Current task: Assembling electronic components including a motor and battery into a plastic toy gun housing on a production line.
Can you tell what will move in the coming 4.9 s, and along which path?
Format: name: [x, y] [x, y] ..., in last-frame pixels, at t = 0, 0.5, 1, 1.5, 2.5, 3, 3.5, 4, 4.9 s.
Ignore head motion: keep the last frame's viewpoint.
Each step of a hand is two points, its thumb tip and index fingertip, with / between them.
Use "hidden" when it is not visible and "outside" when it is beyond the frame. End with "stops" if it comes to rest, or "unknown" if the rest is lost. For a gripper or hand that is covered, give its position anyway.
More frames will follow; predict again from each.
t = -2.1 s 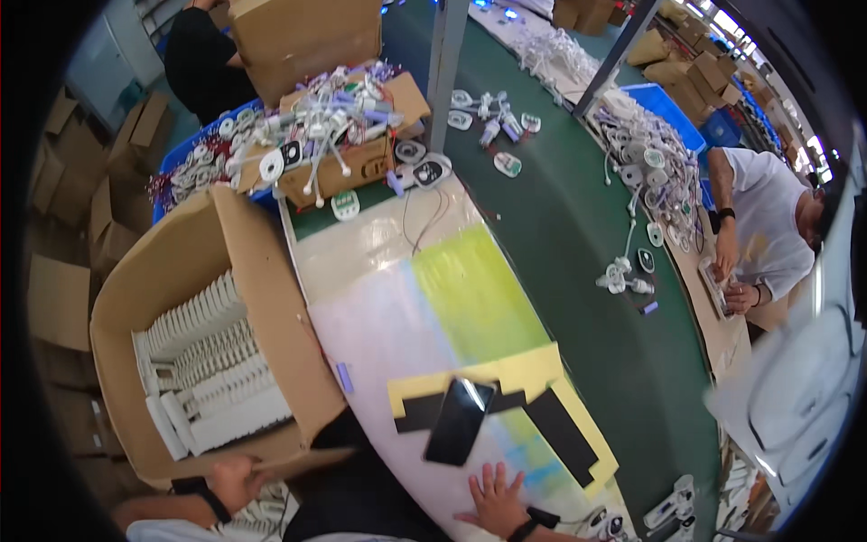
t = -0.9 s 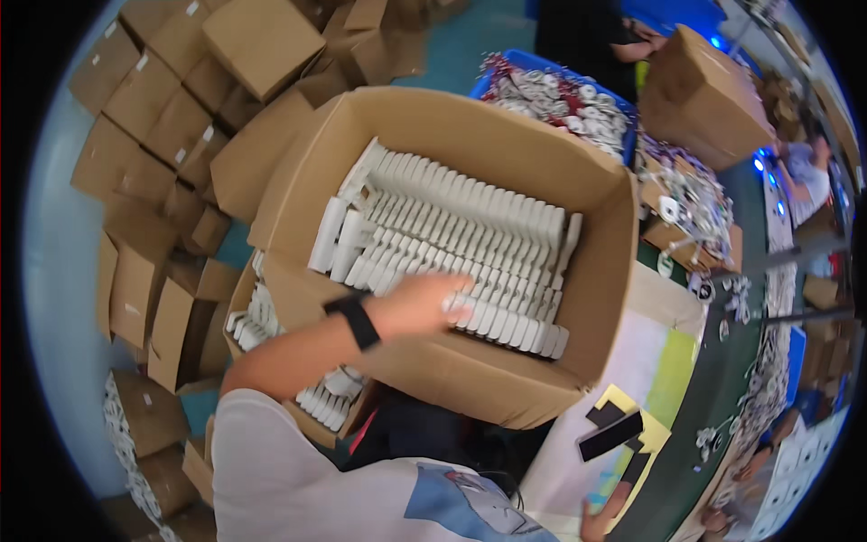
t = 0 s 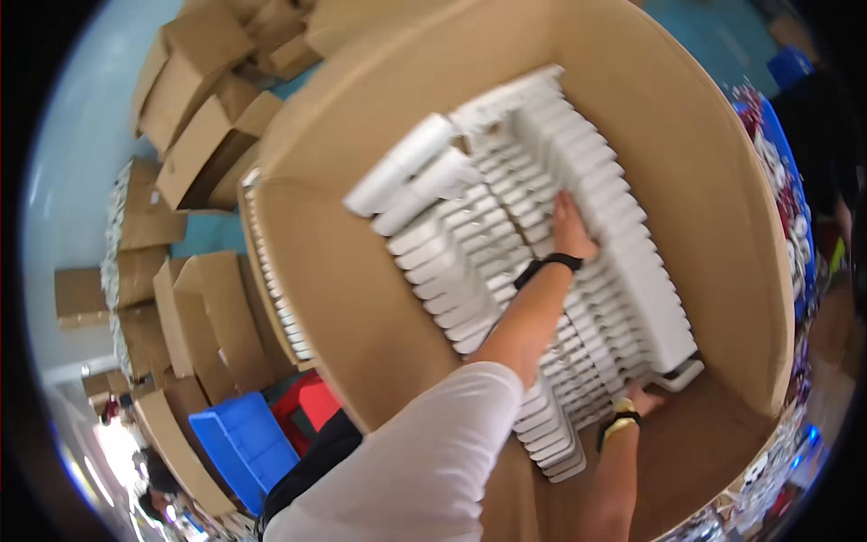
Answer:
stack of white plastic gun housings: [616, 251] [624, 285] [626, 276] [678, 277] hidden outside outside outside outside
left hand: [599, 236]/[564, 192] [594, 242]/[563, 184] [588, 242]/[559, 188] [616, 191]/[584, 112] unknown
right hand: [633, 380]/[661, 389] [633, 343]/[667, 379] [633, 338]/[661, 376] [683, 342]/[701, 387] unknown

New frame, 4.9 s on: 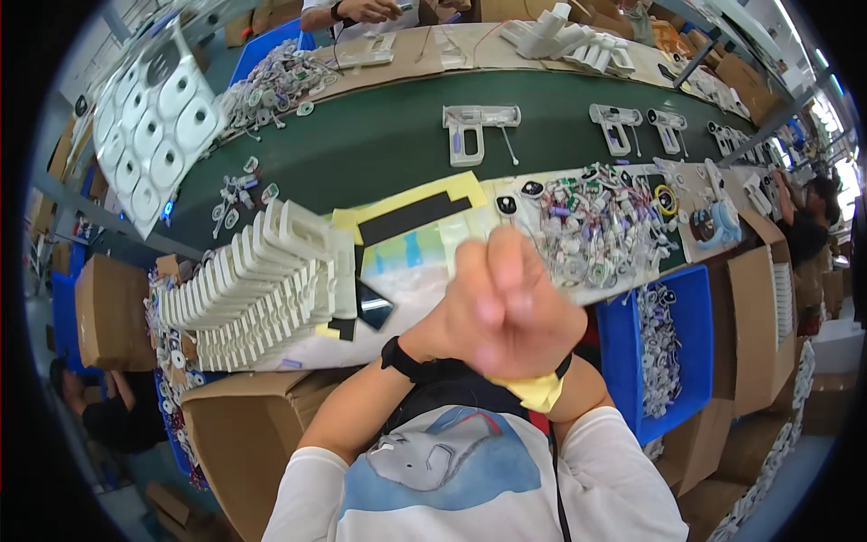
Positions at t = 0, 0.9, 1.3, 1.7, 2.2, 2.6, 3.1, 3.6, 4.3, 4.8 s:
white plastic gun housing half: hidden hidden hidden hidden hidden hidden hidden hidden [344, 257] [454, 255]
red plastic stool: [539, 420] [539, 420] [539, 420] [539, 420] [539, 420] [515, 409] [499, 380] hidden hidden hidden
left hand: [502, 341]/[505, 283] [468, 235]/[479, 225] [435, 277]/[450, 265] [413, 314]/[420, 311] [414, 327]/[426, 312] [422, 290]/[430, 268] [429, 279]/[429, 257] [417, 290]/[425, 267] [300, 252]/[307, 230] [455, 320]/[439, 287]
right hand: [527, 295]/[508, 269] [433, 226]/[436, 214] [382, 288]/[380, 274] [470, 271]/[472, 268] [560, 378]/[564, 375] [542, 417]/[548, 420] [488, 386]/[488, 389] [505, 410]/[506, 407] [691, 330]/[693, 316] [552, 86]/[555, 78]

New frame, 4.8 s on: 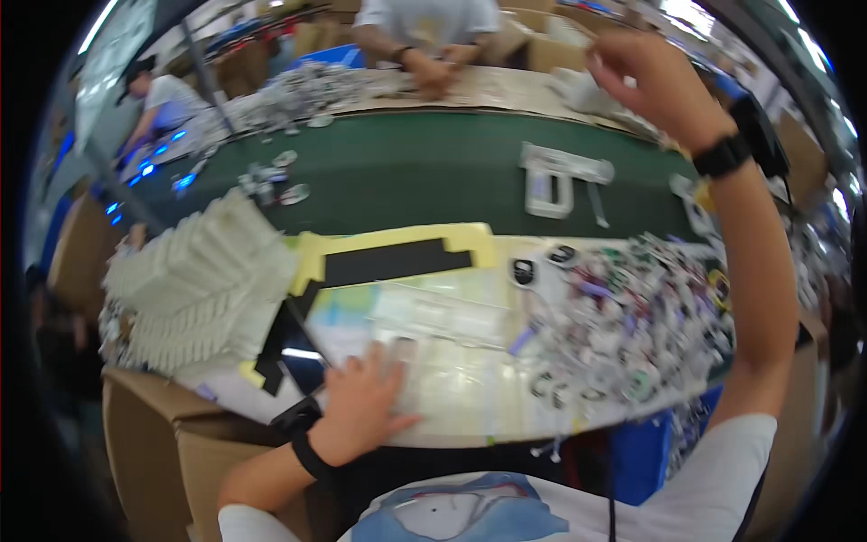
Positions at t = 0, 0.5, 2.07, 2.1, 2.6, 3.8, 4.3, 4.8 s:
wired motor and battery assembly: hidden hidden [368, 169] [362, 174] [398, 184] [633, 258] [633, 258] hidden
wired motor and battery assembly: hidden hidden [352, 241] [352, 241] [352, 241] [352, 241] [439, 227] [417, 225]
left hand: [411, 415]/[398, 365] [263, 204]/[267, 191] [323, 87]/[326, 83] [315, 93]/[319, 89] [407, 126]/[398, 109] [536, 169]/[536, 150] [427, 231]/[408, 224] [428, 193]/[430, 171]
right hand: [594, 68]/[599, 63] [663, 344]/[663, 320] [418, 180]/[421, 173] [425, 185]/[425, 178] [427, 226]/[428, 218] [686, 334]/[708, 290] [642, 378]/[655, 329] [454, 240]/[470, 180]

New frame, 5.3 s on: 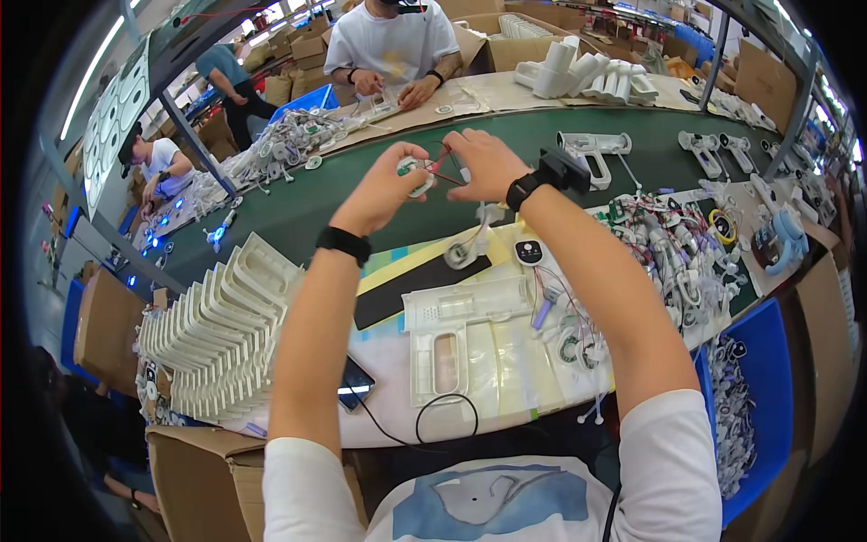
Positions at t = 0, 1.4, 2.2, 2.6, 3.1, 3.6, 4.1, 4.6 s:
white plastic gun housing half: [454, 318] [457, 316] [456, 300] [456, 300] [463, 310] [464, 312] [452, 318] [463, 318]
wired motor and battery assembly: [454, 196] [427, 271] [432, 289] [429, 294] [432, 295] [433, 296] [420, 295] [436, 292]
left hand: [429, 178]/[428, 158] [408, 339]/[408, 297] [428, 328]/[416, 299] [425, 359]/[412, 314] [430, 361]/[412, 320] [427, 369]/[410, 324] [426, 352]/[414, 323] [448, 339]/[453, 334]
right hand: [451, 197]/[451, 148] [449, 398]/[439, 365] [450, 372]/[445, 325] [495, 365]/[465, 326] [478, 403]/[454, 358] [469, 395]/[457, 352] [477, 360]/[468, 328] [486, 336]/[479, 312]

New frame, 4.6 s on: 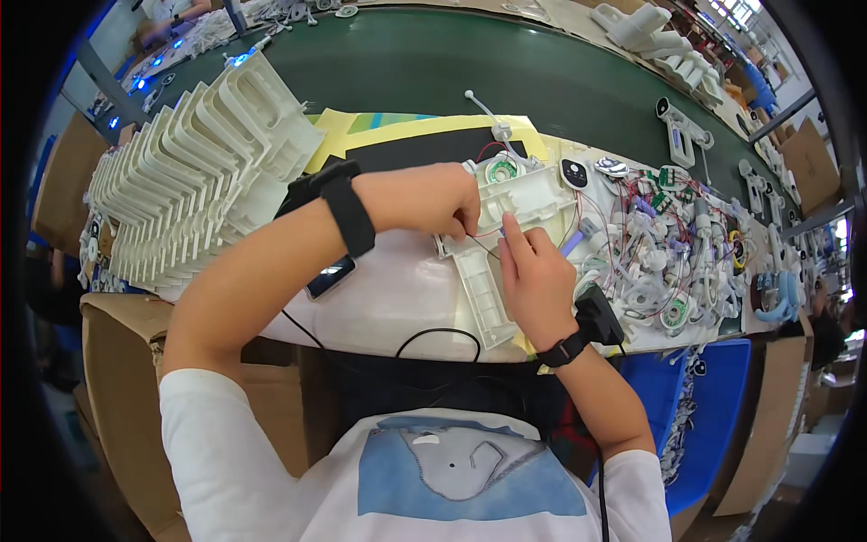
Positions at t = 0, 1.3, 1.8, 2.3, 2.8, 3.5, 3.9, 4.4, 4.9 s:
white plastic gun housing half: [494, 217] [494, 220] [475, 229] [463, 242] [446, 247] [446, 247] [446, 247] [450, 242] [424, 212]
wired motor and battery assembly: [488, 171] [467, 177] [455, 181] [431, 162] [437, 152] [411, 158] [354, 172] [380, 191] [364, 170]
left hand: [462, 237]/[468, 232] [440, 244]/[443, 243] [476, 276]/[470, 218] [463, 295]/[465, 240] [446, 205]/[440, 164] [408, 184]/[400, 153] [361, 184]/[340, 170] [473, 297]/[440, 206] [440, 257]/[414, 191]
right hand: [506, 248]/[509, 217] [494, 301]/[487, 273] [515, 171]/[525, 165] [489, 134]/[492, 103] [465, 155]/[478, 131] [443, 118]/[432, 107] [409, 127]/[405, 125] [378, 154]/[377, 102] [517, 196]/[511, 179]

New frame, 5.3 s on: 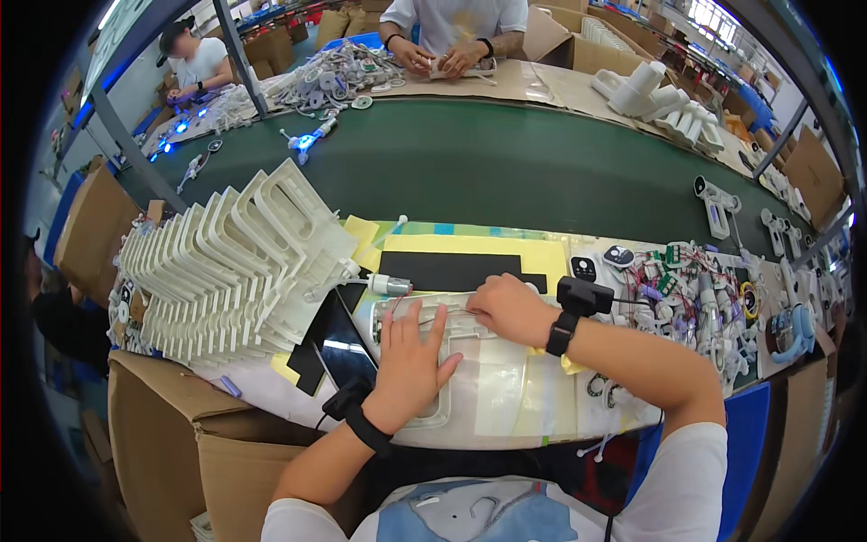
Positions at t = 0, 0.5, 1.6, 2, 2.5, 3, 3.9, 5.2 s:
white plastic gun housing half: [444, 329] [441, 322] [438, 319] [430, 321] [426, 322] [425, 319] [420, 320] [417, 319]
wired motor and battery assembly: [390, 285] [391, 280] [398, 272] [443, 311] [442, 311] [444, 308] [417, 311] [418, 304]
left hand: [454, 359]/[443, 309] [456, 358]/[445, 329] [461, 355]/[456, 328] [448, 352]/[442, 325] [428, 337]/[429, 312] [425, 330]/[429, 299] [478, 331]/[485, 317] [468, 326]/[481, 315]
right hand: [480, 313]/[474, 307] [485, 321]/[473, 326] [379, 247]/[356, 249] [500, 321]/[496, 302] [488, 326]/[488, 314] [487, 327]/[490, 316] [498, 325]/[489, 306] [473, 277]/[472, 260]

